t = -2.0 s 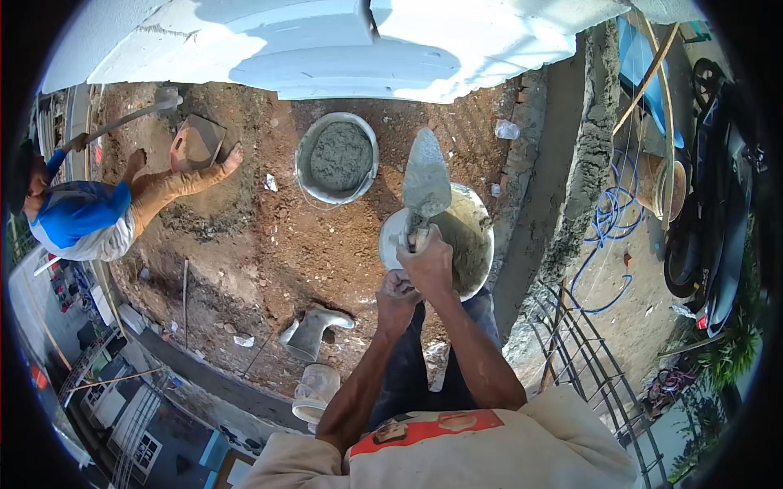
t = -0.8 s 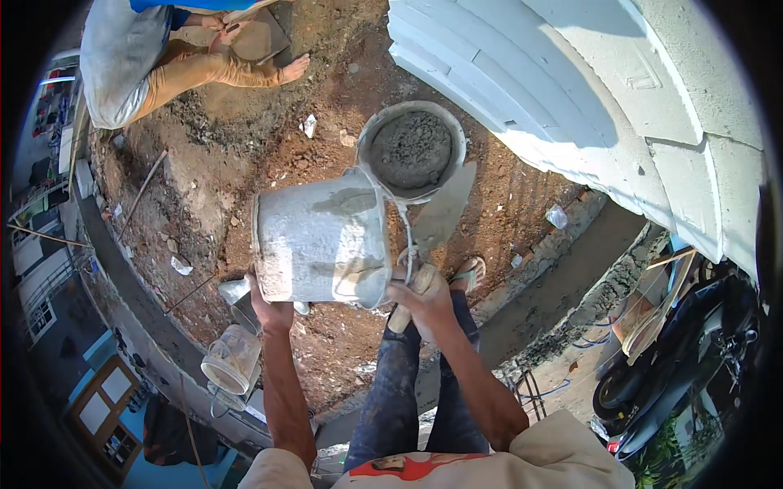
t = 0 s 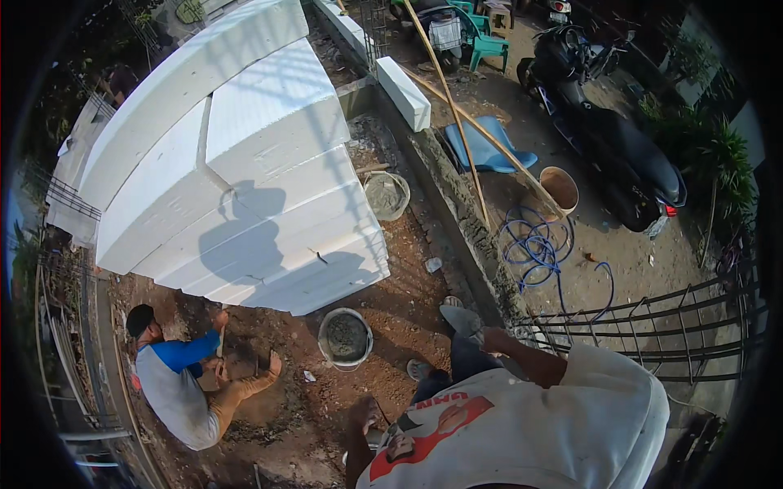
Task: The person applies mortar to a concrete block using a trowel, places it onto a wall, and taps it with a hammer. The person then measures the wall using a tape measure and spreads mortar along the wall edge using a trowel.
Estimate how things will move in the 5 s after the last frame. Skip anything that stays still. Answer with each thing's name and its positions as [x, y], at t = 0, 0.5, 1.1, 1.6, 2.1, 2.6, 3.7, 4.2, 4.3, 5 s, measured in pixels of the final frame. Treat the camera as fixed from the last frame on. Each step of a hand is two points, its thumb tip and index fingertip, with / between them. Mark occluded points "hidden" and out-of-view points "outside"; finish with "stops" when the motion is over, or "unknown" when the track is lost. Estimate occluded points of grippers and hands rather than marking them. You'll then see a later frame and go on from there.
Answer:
steel trowel with wooden handle: [466, 324] [477, 268] [450, 193] [355, 2] outside outside [584, 75] [509, 205] [489, 230] [407, 270]
white lightweight concrete block: [190, 79] [190, 79] [190, 79] [190, 79] [202, 66] [198, 82] [361, 292] [437, 326] [437, 331] [410, 316]
left hand: [369, 395]/[375, 398] [402, 342]/[401, 341] [350, 310]/[345, 311] [76, 236]/[80, 246] [68, 200]/[76, 230] [87, 271]/[101, 263] [220, 464]/[197, 445] [350, 414]/[362, 402] [358, 415]/[374, 405] [383, 372]/[391, 369]
right hand: [478, 351]/[488, 340] [488, 286]/[490, 284] [452, 222]/[455, 226] [344, 42]/[344, 38] [299, 26]/[309, 22] outside/[286, 8] [566, 53]/[568, 41] [489, 232]/[496, 233] [473, 253]/[483, 254] [407, 289]/[413, 286]

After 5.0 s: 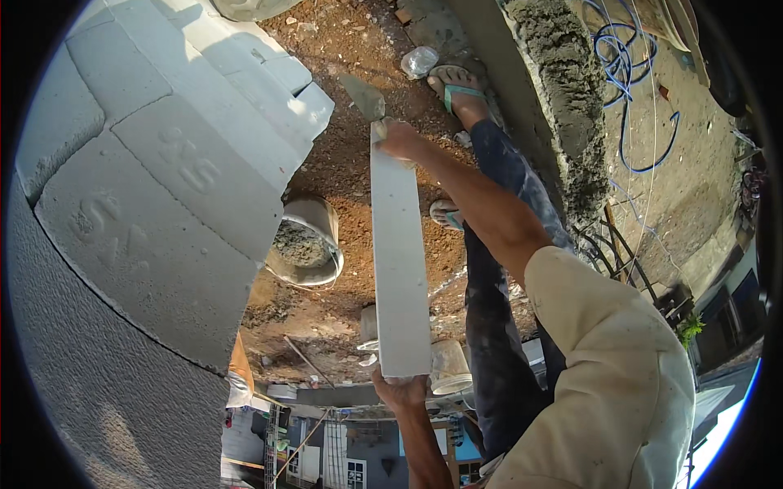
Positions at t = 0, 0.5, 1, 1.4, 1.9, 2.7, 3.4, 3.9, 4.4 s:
steel trowel with wooden handle: [368, 104] [408, 128] [329, 20] outside outside [393, 60] [407, 134] [419, 209] [462, 189]
white lightweight concrete block: [399, 251] [402, 252] [354, 201] [354, 188] [346, 189] [348, 205] [363, 222] [361, 229] [357, 228]
left hand: [378, 369]/[389, 351] [439, 342]/[342, 351] [397, 289]/[311, 289] [412, 288]/[328, 294] [421, 285]/[330, 293] [396, 287]/[309, 284] [398, 279]/[314, 280] stops
right hand: [378, 149]/[389, 132] [401, 216]/[411, 180] [371, 50]/[385, 28] outside outside [441, 95]/[438, 78] [474, 164]/[467, 148] [501, 248]/[491, 229] [497, 226]/[497, 211]

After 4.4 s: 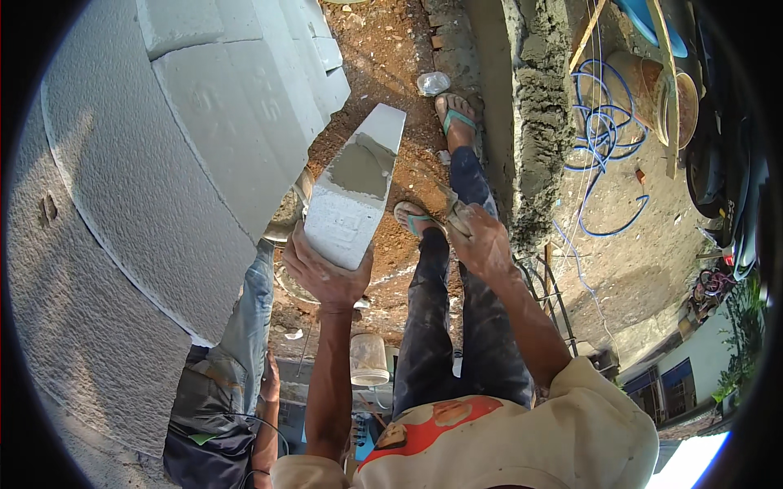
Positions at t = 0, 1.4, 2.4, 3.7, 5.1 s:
steel trowel with wooden handle: [434, 189] [401, 139] [385, 200] outside [412, 136]
white lightweight concrete block: [354, 189] [357, 184] [357, 184] [365, 173] [354, 180]
left hand: [369, 242]/[304, 222] [362, 247]/[300, 222] [363, 249]/[300, 224] [382, 255]/[317, 235] [363, 257]/[296, 232]
right hand: [452, 225]/[455, 215] [438, 186]/[439, 174] [441, 227]/[440, 215] outside [446, 173]/[444, 163]

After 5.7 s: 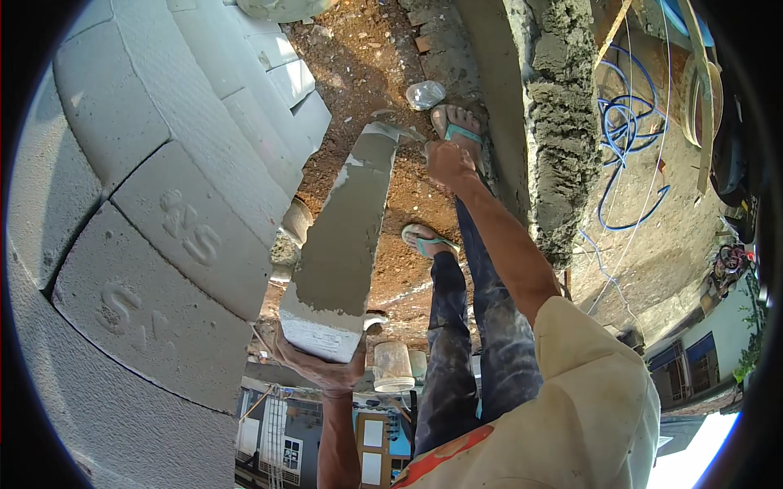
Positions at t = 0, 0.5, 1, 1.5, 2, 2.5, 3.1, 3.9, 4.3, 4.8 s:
steel trowel with wooden handle: [401, 132] [388, 185] [371, 285] [435, 107] outside outside [349, 60] [404, 274] [369, 250] [461, 195]
white lightweight concrete block: [339, 244] [338, 257] [338, 257] [340, 243] [345, 236] [346, 238] [334, 253] [323, 293] [316, 297] [317, 302]
left hand: [360, 335]/[282, 327] [358, 329]/[281, 323] [355, 323]/[281, 317] [352, 327]/[277, 325] [354, 341]/[304, 334] [361, 346]/[307, 331] [344, 339]/[279, 321] [352, 329]/[286, 321] stops
right hand: [431, 163]/[437, 150] [433, 232]/[430, 219] [428, 368]/[438, 318] [470, 197]/[475, 169] outside [298, 7]/[300, 7] [387, 115]/[392, 92] [439, 323]/[433, 312] [430, 344]/[390, 340] [478, 310]/[469, 296]

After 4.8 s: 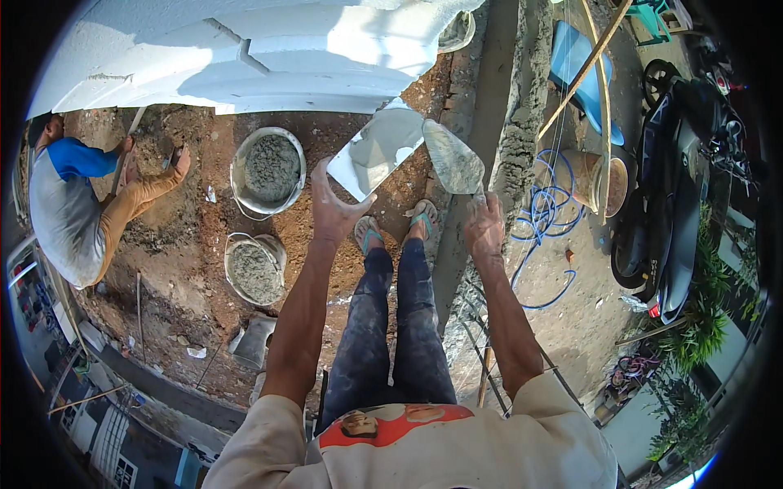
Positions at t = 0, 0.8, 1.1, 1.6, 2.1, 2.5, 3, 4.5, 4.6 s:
steel trowel with wooden handle: [458, 165] [426, 180] [459, 222] [450, 66] [448, 31] stops
white lightweight concrete block: [377, 150] [378, 150] [375, 150] [375, 155] [389, 149] [441, 111] [429, 109] [471, 275] [472, 284]
left hand: [371, 196]/[329, 158] [372, 199]/[328, 157] [372, 199]/[332, 156] [370, 201]/[334, 162] [380, 197]/[344, 157] [450, 147]/[414, 111] [447, 170]/[428, 117] [471, 284]/[499, 269] [469, 296]/[501, 283]
right hand: [469, 209]/[469, 190] [440, 222]/[443, 213] [450, 252]/[458, 249] [471, 76]/[466, 81] [423, 210]/[438, 195] [387, 171]/[434, 166] [398, 146]/[440, 141] [442, 288]/[491, 273] [444, 291]/[491, 275]

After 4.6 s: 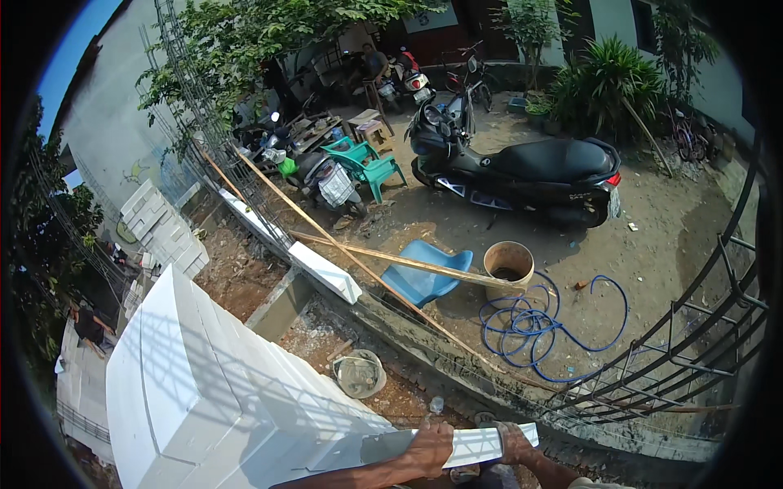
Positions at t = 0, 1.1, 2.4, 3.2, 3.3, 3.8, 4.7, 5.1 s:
white lightweight concrete block: [469, 446] [501, 419] [440, 342] [393, 299] [389, 301] [382, 301] stops
left hand: [440, 459]/[442, 443] [453, 400]/[478, 382] [408, 325]/[428, 302] [371, 284]/[380, 272] [367, 287]/[377, 274] [362, 290]/[372, 277] stops
right hand: [490, 455]/[497, 423] [532, 456]/[554, 419] [478, 382]/[496, 345] [412, 316]/[424, 291] [408, 316]/[420, 292] [399, 319]/[413, 298] [399, 322]/[410, 303] [398, 324]/[409, 303]

